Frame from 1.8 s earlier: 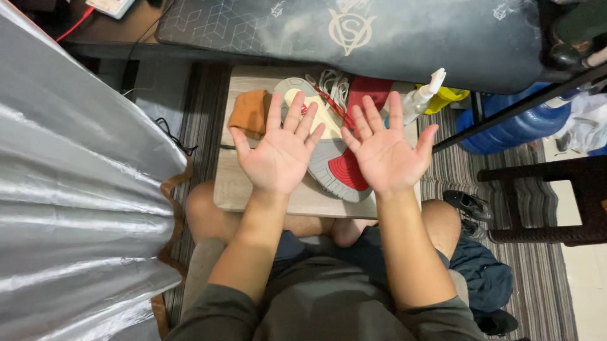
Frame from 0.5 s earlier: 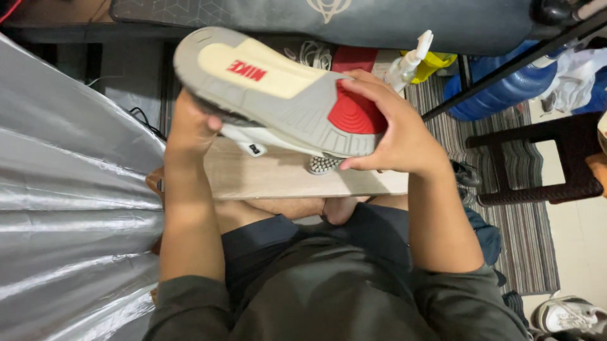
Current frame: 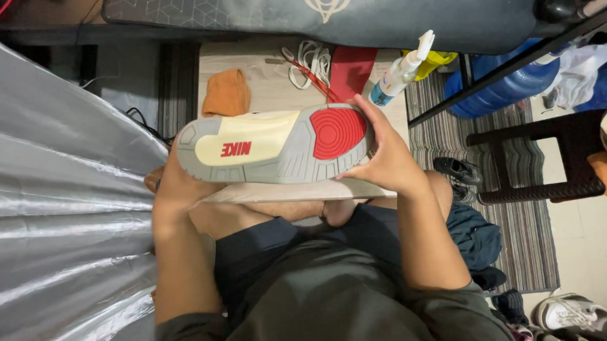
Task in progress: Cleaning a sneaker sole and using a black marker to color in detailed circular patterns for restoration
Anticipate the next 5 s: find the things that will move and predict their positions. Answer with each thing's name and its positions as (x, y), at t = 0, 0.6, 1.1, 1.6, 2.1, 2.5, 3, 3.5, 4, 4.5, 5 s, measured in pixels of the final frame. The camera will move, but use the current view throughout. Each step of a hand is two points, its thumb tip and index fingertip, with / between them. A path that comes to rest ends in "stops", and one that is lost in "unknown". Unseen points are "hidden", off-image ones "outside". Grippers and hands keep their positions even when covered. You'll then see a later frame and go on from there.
Nike sneaker with grey, cream and red sole: (272, 146) (268, 121) (296, 116) stops
spray bottle with blue label: (399, 74) (399, 74) (399, 74) (399, 74) (399, 74) (399, 74) (380, 178) (348, 203) (346, 202) (344, 201) (370, 188)
left hand: (238, 182)/(215, 128) (238, 144)/(189, 66) (272, 87)/(251, 49) (275, 100)/(241, 81) (295, 147)/(259, 129) (313, 169)/(263, 134) (314, 173)/(261, 137) stops
right hand: (338, 183)/(359, 97) (317, 182)/(360, 125) (315, 182)/(361, 149) (317, 186)/(364, 138) (308, 196)/(353, 148) (392, 70)/(445, 38) (365, 173)/(355, 146) (330, 185)/(326, 180) (327, 184)/(324, 182) (326, 184)/(320, 173) (356, 178)/(353, 160)

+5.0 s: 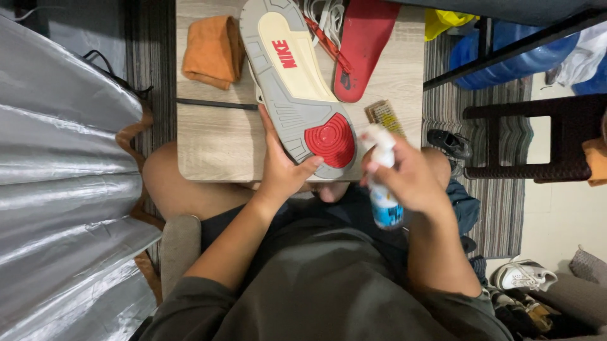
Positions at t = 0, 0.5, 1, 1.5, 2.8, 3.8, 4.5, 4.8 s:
spray bottle with blue label: (383, 182) (429, 56) (426, 62) (425, 57) stops
thin black pen-like tool: (220, 103) (220, 103) (228, 112) (207, 126) (388, 145) (354, 137) (334, 144) (339, 143)
left hand: (322, 160)/(258, 107) (304, 169)/(249, 115) (225, 125)/(230, 114) (207, 138)/(205, 126) (323, 150)/(291, 107) (282, 125)/(261, 98) (277, 117)/(285, 98) (281, 116)/(287, 95)
right hand: (369, 168)/(366, 146) (445, 39)/(480, 11) (438, 61)/(464, 35) (429, 58)/(436, 37) (346, 154)/(356, 119) (329, 134)/(326, 131) (314, 136)/(314, 137) (314, 139)/(314, 138)

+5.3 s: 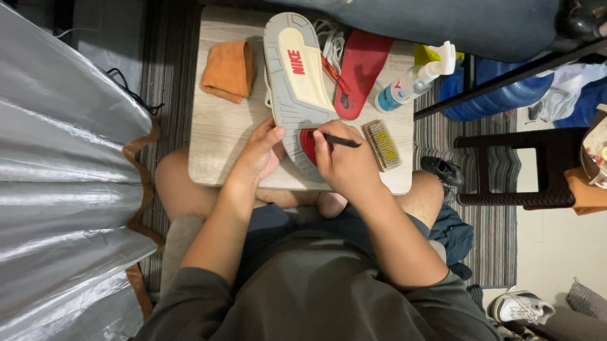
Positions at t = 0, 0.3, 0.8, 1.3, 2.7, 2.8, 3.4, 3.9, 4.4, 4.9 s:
thin black pen-like tool: (336, 139) (333, 139) (332, 175) (351, 182) (343, 135) (344, 130) (343, 132) (338, 136) (336, 140) (331, 160)
left hand: (287, 127)/(293, 110) (288, 128)/(293, 111) (287, 129)/(292, 112) (289, 129)/(295, 112) (299, 142)/(295, 112) stops
right hand: (316, 134)/(319, 136) (317, 135)/(318, 136) (314, 157)/(315, 156) (330, 171)/(329, 170) (318, 131)/(318, 131) (320, 128)/(322, 128) (318, 130)/(320, 129) (314, 133)/(320, 132) (314, 135)/(317, 135) (310, 145)/(312, 146)

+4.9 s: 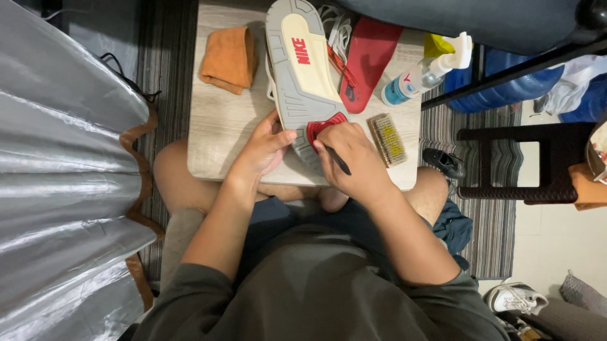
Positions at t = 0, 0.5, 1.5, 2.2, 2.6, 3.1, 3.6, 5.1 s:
Nike sneaker with grey, cream and red sole: (305, 83) (306, 85) (289, 115) (299, 116) stops
thin black pen-like tool: (336, 158) (349, 176) (370, 159) (442, 177) (393, 147) (374, 138) (361, 143) (422, 145)
left hand: (301, 135)/(297, 105) (303, 138)/(298, 107) (328, 163)/(291, 140) (329, 207)/(334, 161) (314, 180)/(335, 96) (314, 174)/(338, 102) stops
right hand: (314, 142)/(316, 144) (324, 156)/(320, 152) (334, 170)/(371, 157) (432, 160)/(412, 155) (368, 146)/(368, 140) (348, 135)/(346, 133) (338, 142)/(335, 137) (390, 144)/(386, 139)

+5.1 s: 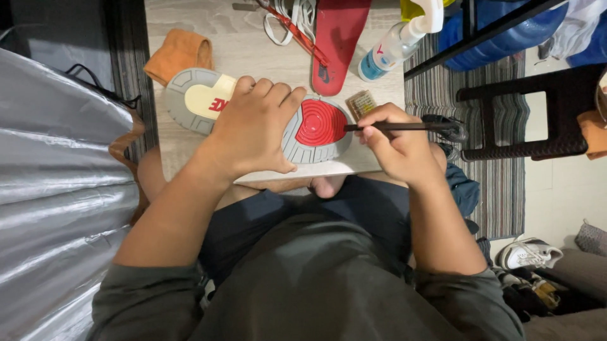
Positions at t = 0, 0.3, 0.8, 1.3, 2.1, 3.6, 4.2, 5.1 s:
thin black pen-like tool: (398, 126) (373, 132) (365, 139) (362, 148) (368, 113) (377, 132) (369, 123) (374, 122)
right hand: (364, 128)/(359, 124) (344, 133)/(343, 128) (335, 133)/(336, 135) (324, 140)/(326, 142) (335, 119)/(335, 117) (339, 127)/(336, 127) (332, 119)/(331, 114) (337, 121)/(334, 120)

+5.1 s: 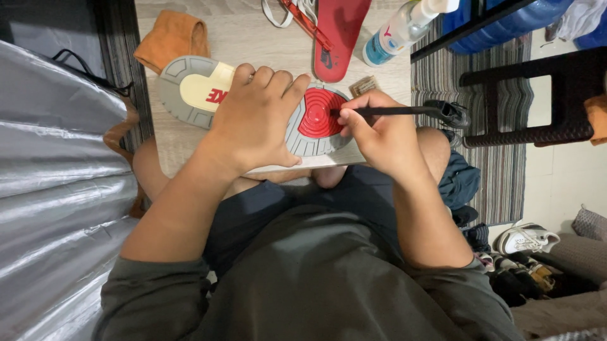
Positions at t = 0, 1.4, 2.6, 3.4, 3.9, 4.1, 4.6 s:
thin black pen-like tool: (381, 111) (339, 80) (374, 110) (346, 122) (331, 114) (334, 119) (385, 123)
right hand: (342, 110)/(339, 109) (312, 102)/(310, 102) (328, 116)/(334, 115) (306, 126)/(318, 127) (299, 108)/(314, 124) (299, 108)/(312, 119) (342, 126)/(349, 123)

